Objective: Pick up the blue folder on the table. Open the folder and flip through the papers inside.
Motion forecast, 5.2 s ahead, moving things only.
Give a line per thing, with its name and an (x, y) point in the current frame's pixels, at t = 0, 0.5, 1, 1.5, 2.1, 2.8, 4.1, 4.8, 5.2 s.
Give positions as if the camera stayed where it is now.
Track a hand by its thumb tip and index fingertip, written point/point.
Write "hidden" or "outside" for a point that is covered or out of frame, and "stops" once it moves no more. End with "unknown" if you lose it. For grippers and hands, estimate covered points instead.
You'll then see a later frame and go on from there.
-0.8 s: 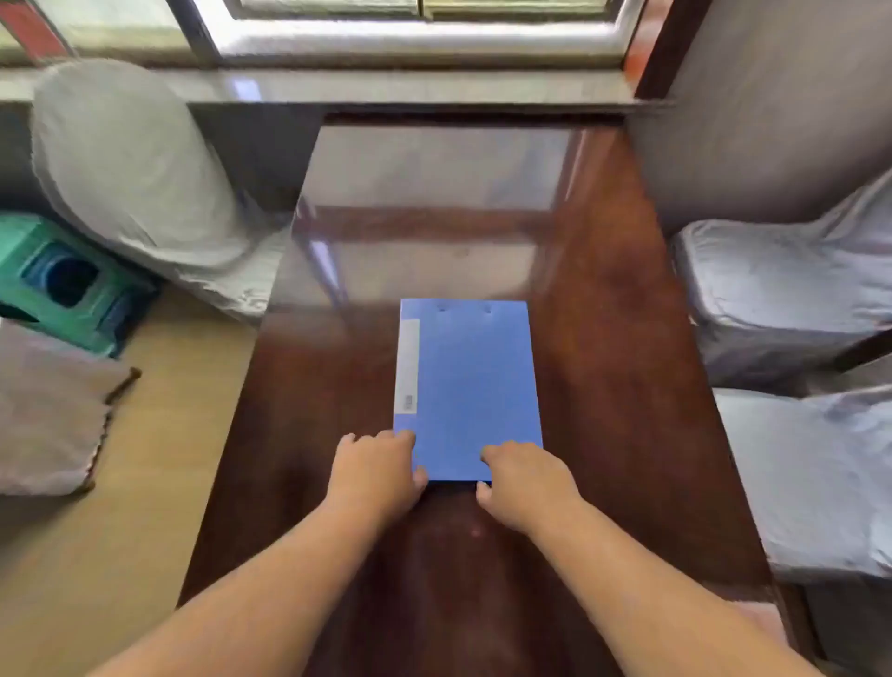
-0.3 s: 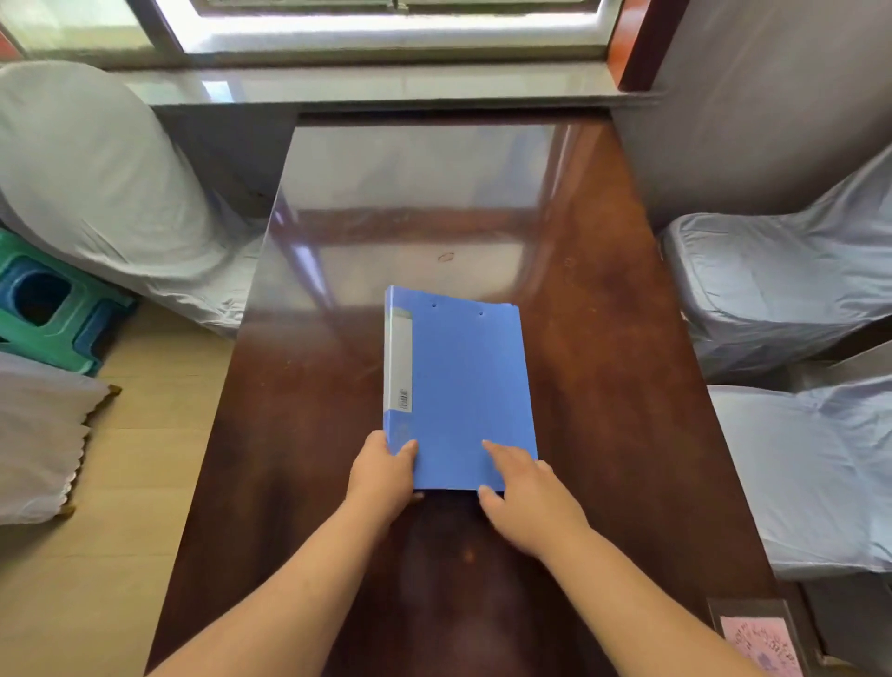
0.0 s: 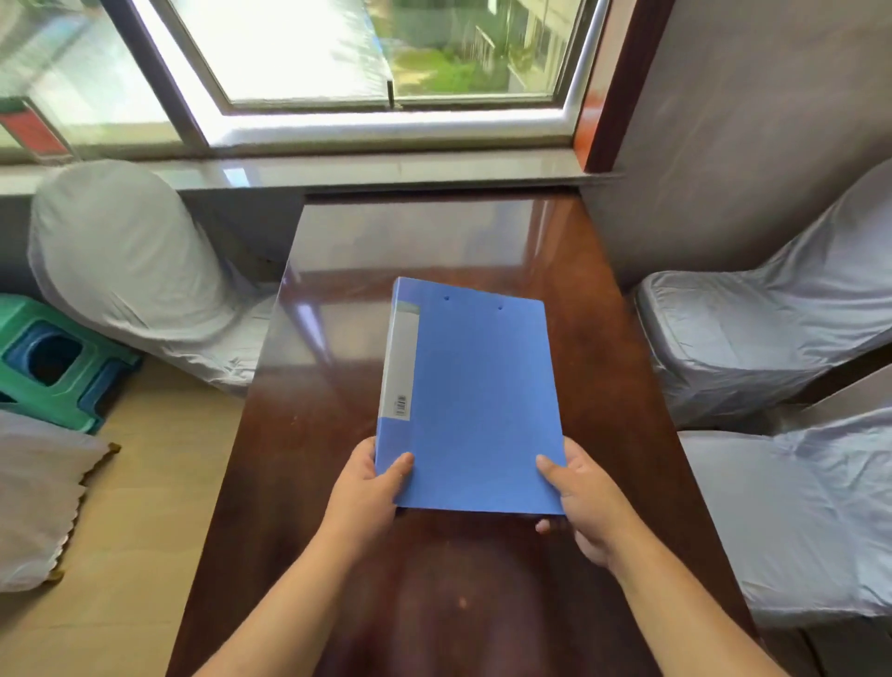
blue folder: (471, 399) (478, 344) (406, 317) (383, 310) (305, 322) (392, 313) (401, 315) (352, 316) (415, 301)
clipped drink menu pages: hidden hidden (498, 316) (525, 305) (444, 317) (465, 306) (429, 304) (387, 302) (435, 277)
left hand: (407, 459)/(397, 437) (457, 496)/(363, 351) (304, 386)/(336, 436) (160, 377)/(165, 397) (522, 478)/(474, 387) (236, 382)/(242, 398) (263, 408)/(284, 424) (515, 437)/(489, 416) (282, 380)/(308, 400)
right hand: (537, 461)/(526, 444) (561, 411)/(539, 379) (597, 380)/(570, 356) (633, 381)/(610, 362) (555, 395)/(526, 372) (637, 385)/(599, 362) (660, 382)/(613, 357) (614, 377)/(569, 363) (667, 365)/(614, 343)

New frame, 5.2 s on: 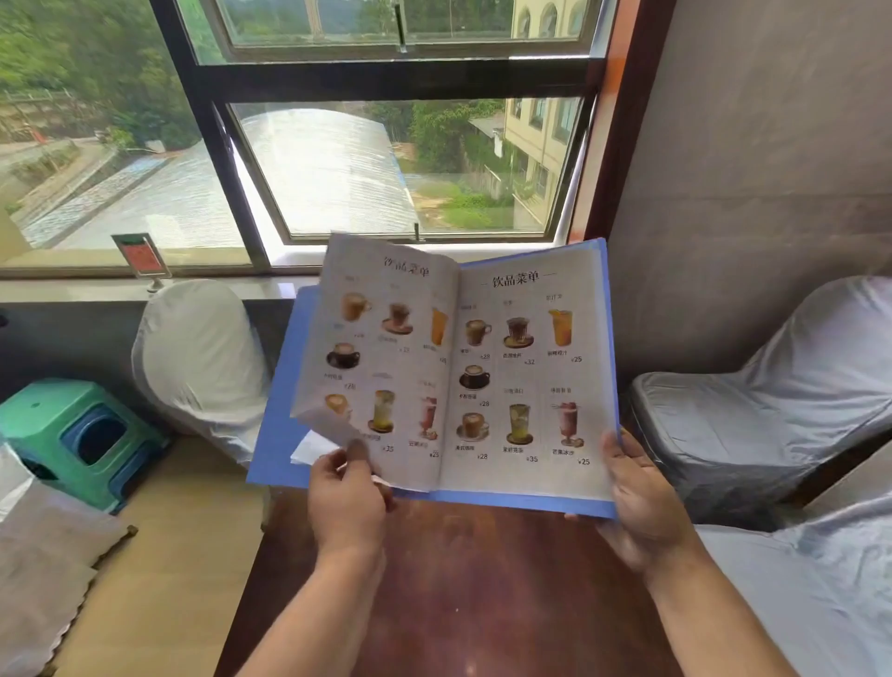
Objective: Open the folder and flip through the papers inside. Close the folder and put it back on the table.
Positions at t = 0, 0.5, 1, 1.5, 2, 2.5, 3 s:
blue folder: (439, 388) (431, 384) (422, 380) (482, 378) (490, 449) outside outside
left hand: (351, 437)/(365, 453) (364, 460)/(362, 477) (377, 442)/(383, 446) (405, 443)/(396, 433) (427, 517)/(409, 512) outside outside
right hand: (604, 432)/(572, 418) (602, 428)/(570, 415) (581, 435)/(554, 421) (591, 410)/(545, 402) (567, 510)/(552, 500) outside outside

